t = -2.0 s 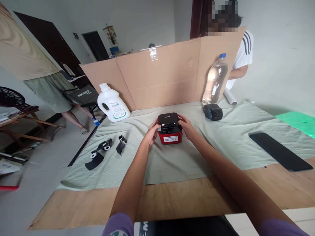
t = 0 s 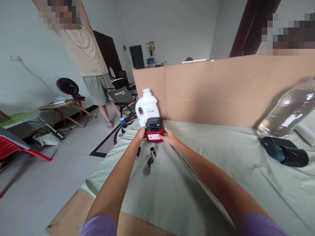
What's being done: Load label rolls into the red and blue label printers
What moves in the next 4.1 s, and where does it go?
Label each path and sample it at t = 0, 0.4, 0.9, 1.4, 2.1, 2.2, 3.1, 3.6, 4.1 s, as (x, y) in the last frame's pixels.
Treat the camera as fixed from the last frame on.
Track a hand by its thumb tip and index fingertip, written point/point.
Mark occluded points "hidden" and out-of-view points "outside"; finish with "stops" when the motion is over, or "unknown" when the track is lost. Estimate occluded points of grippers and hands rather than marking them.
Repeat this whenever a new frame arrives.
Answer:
dark blue label printer: (283, 151) (283, 151) (284, 150) (237, 164) (223, 169) (223, 169) (220, 167) stops
left hand: (149, 126)/(149, 127) (193, 164)/(198, 156) (238, 230)/(235, 202) unknown
right hand: (157, 137)/(160, 126) (242, 170)/(238, 163) (273, 149)/(302, 143) (229, 167)/(249, 147) (236, 162)/(230, 154) (234, 163)/(228, 154) (229, 164)/(222, 154) stops

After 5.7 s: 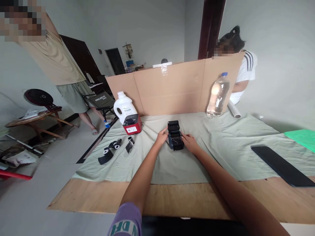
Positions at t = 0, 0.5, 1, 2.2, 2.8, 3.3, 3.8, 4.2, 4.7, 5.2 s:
thin black label roll: (130, 143) (130, 143) (130, 143) (130, 143) (130, 143) (131, 139) (165, 133) (176, 134) (170, 134) (171, 136)
black label roll with long glossy tail: (175, 135) (175, 134) (173, 135) (131, 128) (122, 147) stops
left hand: (167, 133)/(167, 127) (174, 138)/(173, 134) (170, 136)/(170, 133) (135, 127)/(133, 126) (126, 142)/(123, 144) (133, 139)/(131, 137) (166, 130)/(165, 129) (172, 137)/(169, 131) (174, 139)/(168, 131) (172, 140)/(174, 142)
right hand: (182, 137)/(179, 132) (182, 137)/(179, 133) (181, 137)/(177, 134) (175, 148)/(176, 135) (175, 148)/(176, 135) (174, 150)/(176, 140) (179, 138)/(177, 131) (178, 132)/(174, 131) (172, 133)/(170, 131) (171, 133)/(168, 134)

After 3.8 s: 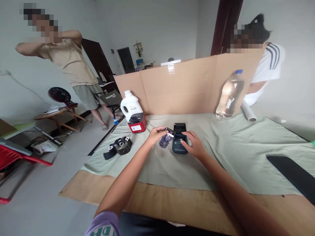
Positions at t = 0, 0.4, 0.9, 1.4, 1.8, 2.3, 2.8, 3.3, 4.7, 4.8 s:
thin black label roll: (167, 134) (179, 135) (171, 133) (171, 136) (174, 138) (179, 134) (177, 137) (177, 137) hidden hidden
left hand: (169, 131)/(168, 129) (175, 139)/(173, 132) (177, 141)/(171, 132) (174, 142)/(177, 144) (181, 144)/(182, 146) (177, 146)/(178, 146) (178, 149)/(180, 142) (179, 149)/(181, 143) (178, 147)/(179, 139) (178, 147)/(179, 139)
right hand: (182, 140)/(181, 133) (182, 133)/(178, 132) (175, 135)/(174, 132) (174, 135)/(171, 135) (177, 141)/(173, 140) (182, 132)/(177, 132) (182, 134)/(179, 133) (183, 132)/(180, 129) (184, 139)/(182, 132) (183, 139)/(182, 131)

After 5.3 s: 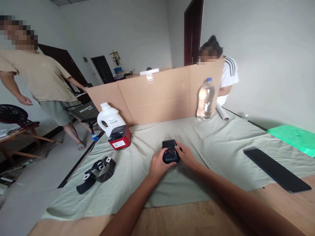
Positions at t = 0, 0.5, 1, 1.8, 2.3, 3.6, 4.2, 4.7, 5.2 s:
red and black label printer: (120, 138) (120, 138) (120, 138) (121, 137) (135, 131) (169, 150) stops
dark blue label printer: (170, 151) (203, 126) (208, 126) stops
left hand: (174, 162)/(168, 148) (211, 133)/(202, 124) (205, 135)/(199, 125) unknown
right hand: (176, 145)/(173, 139) (211, 118)/(203, 120) (215, 121)/(213, 118) (122, 147)/(128, 130) (138, 141)/(145, 124) (174, 163)/(180, 143) (173, 162)/(175, 147) (173, 162)/(175, 146) (174, 159)/(175, 144)

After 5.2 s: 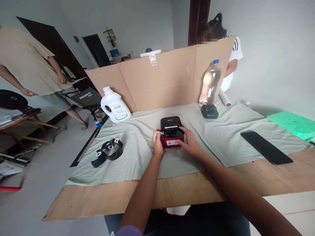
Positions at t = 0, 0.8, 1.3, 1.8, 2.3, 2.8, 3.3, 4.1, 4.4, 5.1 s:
black label roll with long glossy tail: (116, 148) (116, 148) (116, 148) (116, 148) (116, 147) (113, 144) (165, 131) (172, 131) stops
white-sided label roll with black tail: hidden (171, 125) (159, 125) (129, 134) stops
right hand: (178, 139)/(179, 126) (174, 129)/(171, 129) (159, 124)/(158, 124) (128, 133)/(130, 131) (120, 141)/(114, 141) (116, 142)/(110, 140) (164, 121)/(159, 120) (172, 125)/(167, 126) (171, 125)/(167, 126) (179, 116)/(178, 114)

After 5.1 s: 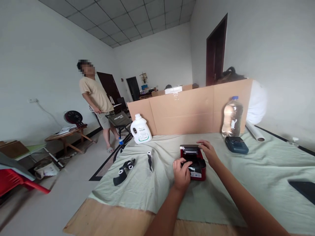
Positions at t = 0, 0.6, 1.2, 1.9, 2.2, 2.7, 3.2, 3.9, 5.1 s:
red and black label printer: (193, 164) (193, 162) (193, 162) (193, 162) (184, 158) (145, 144) stops
dark blue label printer: (236, 145) (236, 145) (236, 145) (236, 145) (236, 145) (236, 145) (236, 145) (225, 146) (192, 164)
white-sided label roll with black tail: (150, 157) (150, 157) (150, 154) (147, 164) (145, 168) stops
left hand: (185, 169)/(192, 163) (184, 162)/(185, 157) (153, 152)/(151, 147) (160, 163)/(160, 156) (177, 154)/(179, 150) (139, 142)/(140, 141) (140, 150)/(142, 145) (195, 212)/(196, 191) (185, 162)/(185, 161)
right hand: (199, 146)/(197, 144) (200, 157)/(198, 148) (203, 157)/(200, 151) (205, 163)/(200, 154) (189, 170)/(191, 153) (145, 150)/(146, 139) (187, 158)/(187, 153) (220, 150)/(234, 147) (187, 171)/(201, 161)

